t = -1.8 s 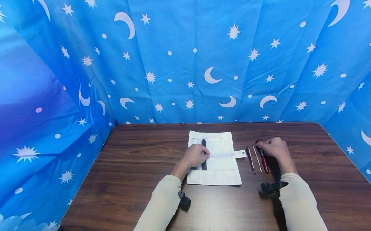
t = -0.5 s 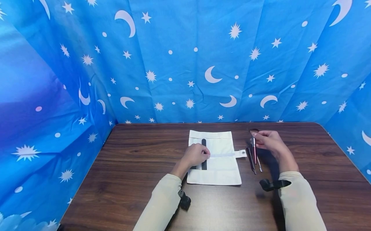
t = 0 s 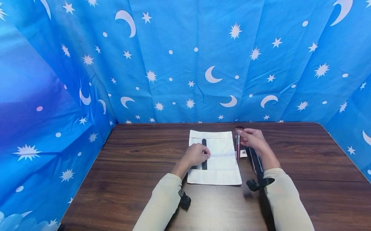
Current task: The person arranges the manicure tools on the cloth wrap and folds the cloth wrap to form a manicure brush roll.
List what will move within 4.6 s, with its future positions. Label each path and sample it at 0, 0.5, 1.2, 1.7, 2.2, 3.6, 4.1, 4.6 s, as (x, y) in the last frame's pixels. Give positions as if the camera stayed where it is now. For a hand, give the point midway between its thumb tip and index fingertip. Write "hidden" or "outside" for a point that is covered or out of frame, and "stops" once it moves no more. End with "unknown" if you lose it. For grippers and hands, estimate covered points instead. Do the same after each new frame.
red-handled fluffy brush: (238, 145) (221, 141) (219, 140) (217, 141) (214, 145) (213, 156) stops
right hand: (240, 133) (227, 129) (226, 130) (222, 131) (218, 135) (217, 147) (238, 140) (260, 145)

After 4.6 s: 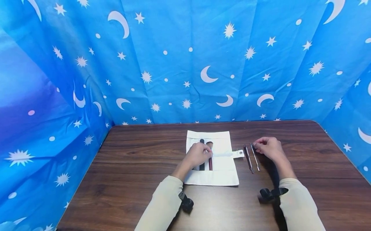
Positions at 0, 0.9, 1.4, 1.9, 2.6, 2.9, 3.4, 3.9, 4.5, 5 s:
thin silver manicure tool: (255, 158) (255, 158) (255, 155) (255, 152) (252, 149) (241, 142) (227, 138) (220, 136) (217, 140) (216, 144)

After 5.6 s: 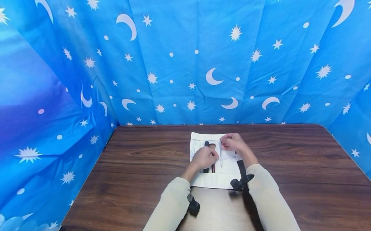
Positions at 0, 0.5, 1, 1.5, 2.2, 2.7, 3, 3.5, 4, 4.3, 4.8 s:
thin silver manicure tool: (221, 153) (222, 159) stops
left hand: (220, 158) (220, 158) (220, 158) (220, 158) (220, 158) (221, 158) (221, 155) (228, 159) stops
right hand: (223, 140) (223, 147) (224, 151) (225, 152) (237, 141) (255, 146) (257, 151) (256, 153) stops

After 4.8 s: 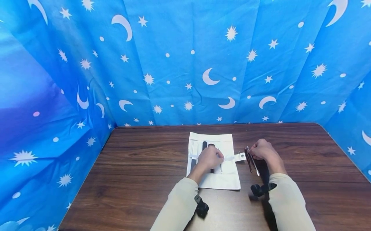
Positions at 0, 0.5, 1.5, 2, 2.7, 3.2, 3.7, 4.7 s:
silver cuticle pusher: (253, 161) (254, 158) (246, 146) (240, 138) (226, 140) (223, 142) (223, 145) (224, 151)
right hand: (254, 154) (255, 150) (246, 135) (240, 127) (227, 130) (225, 134) (224, 135) (227, 140)

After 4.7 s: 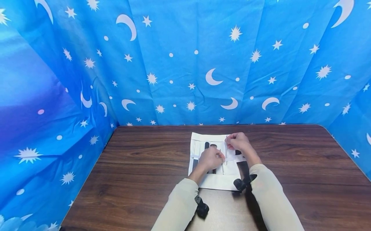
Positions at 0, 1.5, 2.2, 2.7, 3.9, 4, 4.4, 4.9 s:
silver cuticle pusher: (226, 151) (228, 162) stops
slim dark red cuticle tool: (251, 163) (251, 163) (251, 163) (252, 161) (249, 148) (247, 145) (240, 139) (233, 145)
left hand: (225, 160) (226, 160) (228, 159) (233, 159) stops
right hand: (229, 141) (235, 146) (252, 152) (252, 153) (247, 136) (247, 133) (241, 128) (234, 133)

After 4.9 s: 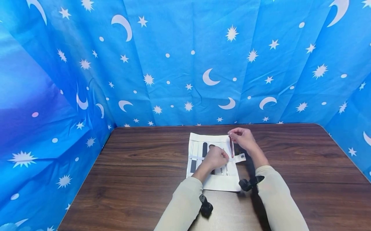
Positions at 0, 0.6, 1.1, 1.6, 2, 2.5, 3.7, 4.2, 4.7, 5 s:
slim dark red cuticle tool: (231, 145) (229, 147) (230, 157) (231, 161) (231, 163) (231, 159) stops
left hand: (230, 160) (230, 160) (230, 160) (230, 159) (230, 160) (222, 151) (196, 134) (192, 140) (187, 152) (185, 160)
right hand: (231, 133) (231, 137) (232, 146) (235, 151) (236, 153) (244, 154) (242, 184) (245, 185) (252, 169) (253, 160)

